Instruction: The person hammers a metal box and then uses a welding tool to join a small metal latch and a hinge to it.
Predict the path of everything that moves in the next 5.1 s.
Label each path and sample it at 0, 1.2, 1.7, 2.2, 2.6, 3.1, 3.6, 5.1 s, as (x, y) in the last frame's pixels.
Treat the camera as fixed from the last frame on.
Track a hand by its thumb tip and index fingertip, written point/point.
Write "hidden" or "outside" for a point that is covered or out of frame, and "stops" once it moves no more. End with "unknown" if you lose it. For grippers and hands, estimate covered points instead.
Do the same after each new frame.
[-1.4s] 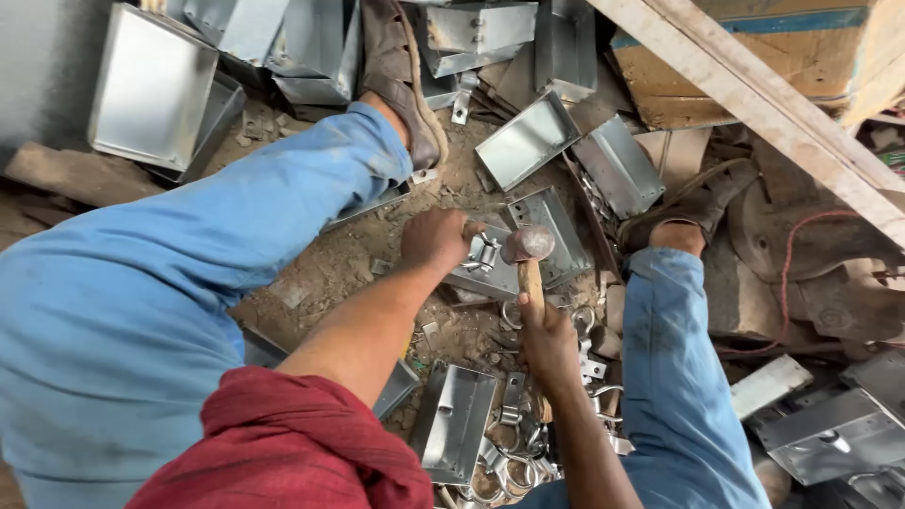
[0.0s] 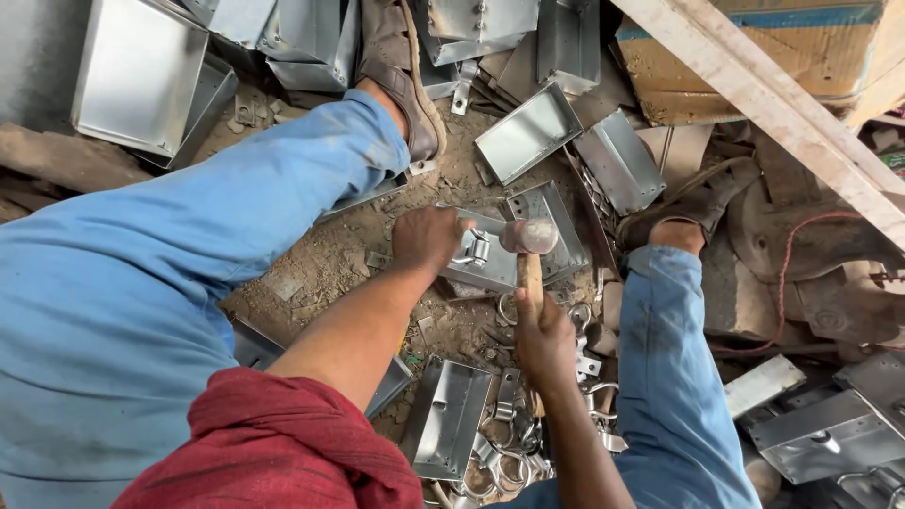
wooden-handled hammer: (530, 283) (540, 291) (515, 284) (545, 293) (576, 304) (557, 299) (548, 294) (640, 327)
metal box with latch and ring handle: (484, 254) (475, 248) (480, 249) (476, 249) (479, 242) (486, 239) (494, 262) (495, 232)
left hand: (471, 225)/(448, 233) (430, 212)/(428, 208) (440, 235)/(434, 222) (436, 226)/(432, 234) (454, 198)/(437, 216) (483, 246)/(462, 182) (505, 256)/(505, 238) (531, 273)/(485, 273)
right hand: (521, 293)/(521, 321) (532, 305)/(526, 326) (507, 289)/(509, 312) (539, 307)/(538, 329) (565, 311)/(562, 330) (547, 304)/(542, 315) (543, 302)/(533, 321) (650, 347)/(615, 345)

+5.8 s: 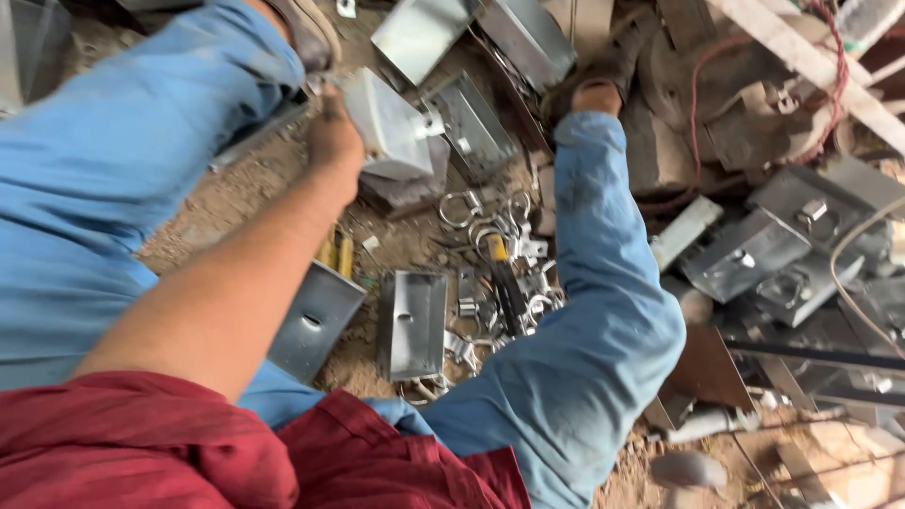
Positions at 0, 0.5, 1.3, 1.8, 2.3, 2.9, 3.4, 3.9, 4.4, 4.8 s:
metal box with latch and ring handle: (385, 127) (372, 115) (366, 116) (371, 113) (377, 119) (375, 123) (372, 117) (355, 114) (375, 127) (378, 131)
yellow and black welding electrode holder: (505, 283) (505, 283) (493, 273) (509, 259) (530, 216) (507, 224) (524, 206) (617, 7) (548, 196) (528, 169)
left hand: (327, 83)/(348, 113) (309, 70)/(331, 111) (310, 70)/(337, 124) (316, 67)/(338, 114) (328, 62)/(345, 116) (331, 66)/(342, 119) (326, 70)/(344, 128) (314, 56)/(331, 109) (329, 64)/(349, 112) (319, 81)/(348, 135)
right hand: (669, 212)/(640, 230) (604, 217)/(603, 242) (484, 271)/(510, 267) (516, 269)/(530, 268) (544, 211)/(539, 214) (529, 205)/(519, 202) (535, 212)/(527, 220) (599, 78)/(587, 81) (572, 220)/(566, 207) (518, 204)/(513, 214)

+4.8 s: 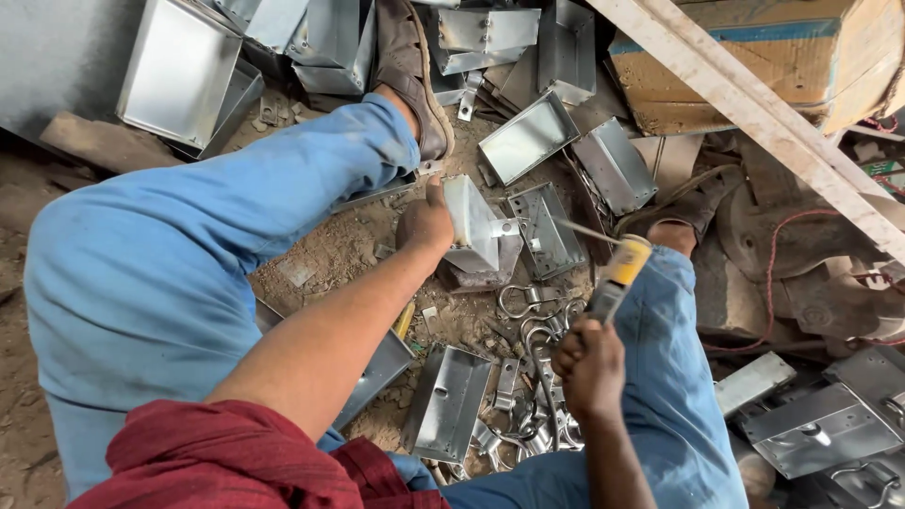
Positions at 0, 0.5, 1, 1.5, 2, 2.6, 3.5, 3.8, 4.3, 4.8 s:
yellow and black welding electrode holder: (608, 293) (567, 284) (574, 282) (565, 286) (559, 283) (572, 283) (558, 284) (560, 285) (587, 284) (564, 289)
left hand: (436, 177)/(443, 222) (445, 177)/(448, 217) (451, 179)/(454, 220) (455, 180)/(455, 217) (452, 178)/(456, 221) (457, 177)/(459, 213) (465, 191)/(456, 209) (461, 178)/(461, 220) stops
right hand: (588, 319)/(580, 327) (541, 313)/(541, 321) (543, 311)/(541, 318) (539, 311)/(539, 318) (534, 310)/(536, 320) (539, 308)/(542, 308) (530, 316)/(537, 304) (531, 314)/(538, 321) (550, 311)/(549, 321) (538, 317)/(537, 323)

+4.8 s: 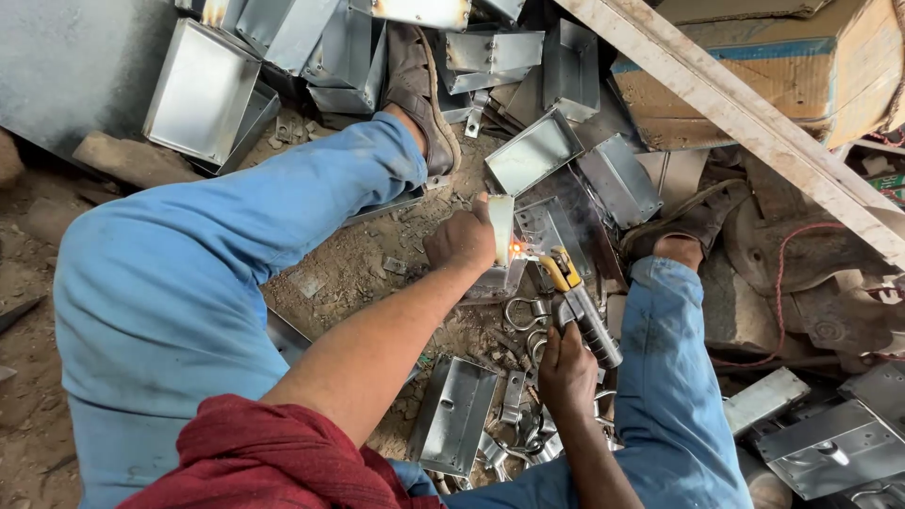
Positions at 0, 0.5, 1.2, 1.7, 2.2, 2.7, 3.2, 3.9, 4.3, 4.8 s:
metal box with latch and ring handle: (498, 243) (497, 245) (497, 245) (494, 259) (489, 269) (471, 267) (477, 265) stops
yellow and black welding electrode holder: (581, 304) (576, 305) (580, 302) (610, 305) (595, 306) (565, 306) (563, 314) stops
left hand: (482, 194)/(476, 234) (481, 195)/(474, 235) (483, 216)/(473, 216) (470, 217)/(467, 260) (456, 270)/(458, 274) (431, 270)/(433, 274) (438, 271)/(445, 280) (439, 270)/(444, 279) (439, 280)/(442, 271) (445, 273)/(445, 286)
right hand: (554, 331)/(553, 337) (548, 329)/(552, 329) (553, 329)/(555, 328) (586, 329)/(578, 338) (576, 333)/(577, 347) (538, 330)/(540, 345) (537, 339)/(543, 340) (536, 338)/(542, 344) (532, 358)/(540, 341) (535, 342)/(544, 340)

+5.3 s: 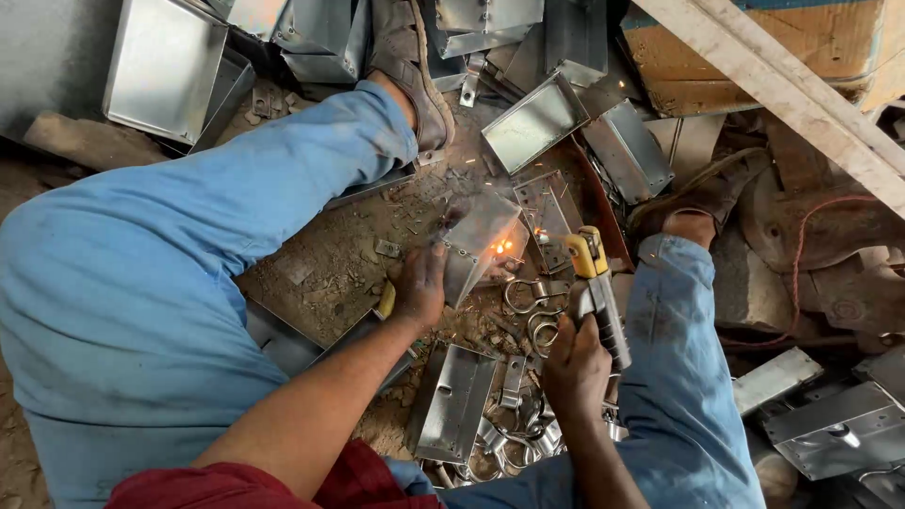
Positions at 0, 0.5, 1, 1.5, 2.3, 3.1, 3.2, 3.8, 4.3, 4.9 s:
metal box with latch and ring handle: (479, 247) (472, 229) (463, 253) (464, 252) (471, 251) (456, 261) stops
yellow and black welding electrode holder: (598, 293) (606, 293) (558, 289) (552, 289) (555, 291) (576, 284) (576, 285) (546, 280) (548, 282) (565, 282)
left hand: (438, 249)/(442, 254) (421, 200)/(446, 225) (400, 246)/(411, 257) (409, 247)/(427, 253) (410, 245)/(433, 247) (389, 254)/(414, 265) (382, 255)/(409, 265) (380, 254)/(406, 261) (386, 253)/(407, 258) (391, 252)/(410, 257)
right hand: (564, 321)/(569, 327) (572, 320)/(575, 328) (534, 319)/(535, 322) (528, 317)/(532, 324) (526, 318)/(533, 316) (548, 313)/(549, 329) (547, 312)/(545, 326) (524, 312)/(525, 322) (522, 314)/(525, 305) (535, 310)/(542, 313)

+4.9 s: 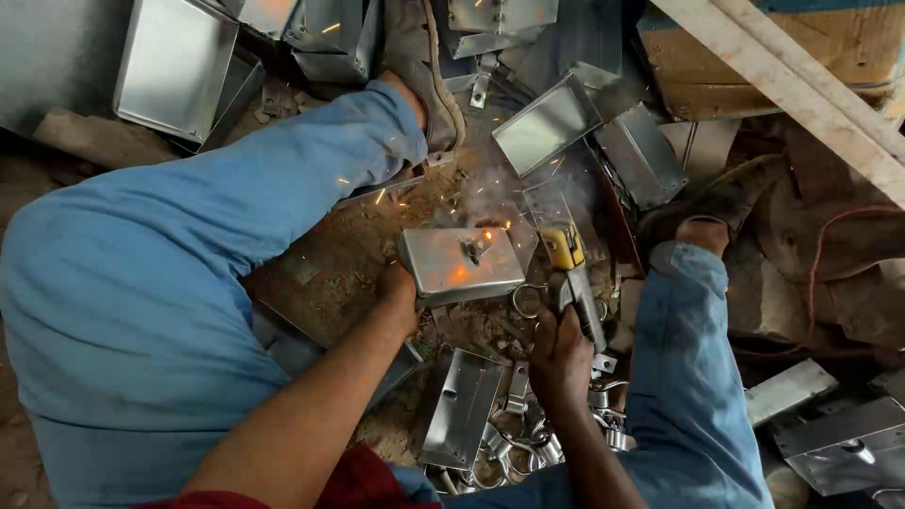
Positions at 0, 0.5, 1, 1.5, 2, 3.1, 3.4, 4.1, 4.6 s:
metal box with latch and ring handle: (462, 264) (463, 266) (464, 265) (463, 263) (473, 252) (512, 230) (498, 223) (499, 239) (502, 234)
yellow and black welding electrode holder: (575, 286) (560, 286) (558, 287) (609, 283) (631, 288) (664, 292) (669, 294) (671, 292) (660, 290)
left hand: (400, 254)/(419, 259) (395, 257)/(416, 262) (397, 252)/(420, 258) (396, 252)/(418, 260) (462, 289)/(399, 220) (467, 279)/(456, 181) (445, 255)/(463, 167) (435, 247)/(462, 170) (432, 238)/(432, 161)
right hand: (544, 314)/(552, 317) (536, 317)/(542, 328) (532, 317)/(537, 321) (580, 312)/(575, 318) (602, 315)/(594, 330) (638, 317)/(620, 332) (642, 321)/(625, 333) stops

